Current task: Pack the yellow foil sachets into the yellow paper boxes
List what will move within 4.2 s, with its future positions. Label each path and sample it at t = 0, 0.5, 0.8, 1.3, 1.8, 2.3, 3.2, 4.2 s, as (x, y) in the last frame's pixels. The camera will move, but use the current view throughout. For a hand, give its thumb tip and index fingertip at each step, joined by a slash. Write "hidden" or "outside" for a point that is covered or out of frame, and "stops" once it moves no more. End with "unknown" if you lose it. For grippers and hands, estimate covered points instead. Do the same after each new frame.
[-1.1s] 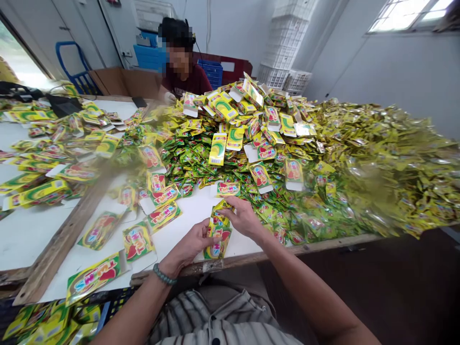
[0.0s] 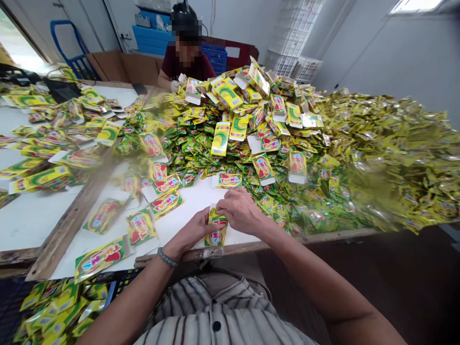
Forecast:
yellow paper box with watermelon print: (229, 180) (229, 180) (228, 180) (205, 203) (216, 217) (215, 213) (200, 210) (200, 210)
yellow foil sachets: hidden hidden hidden hidden (218, 180) (220, 196) (219, 191) (214, 190)
yellow paper box with green arc: (221, 138) (221, 138) (221, 138) (221, 138) (224, 160) (235, 171) stops
right hand: (221, 209)/(220, 214) (212, 217)/(213, 220) (229, 184)/(229, 175) (214, 180)/(212, 175) (223, 176)/(223, 179) (220, 190)/(222, 182) (224, 179)/(224, 180) (213, 192)/(212, 191)

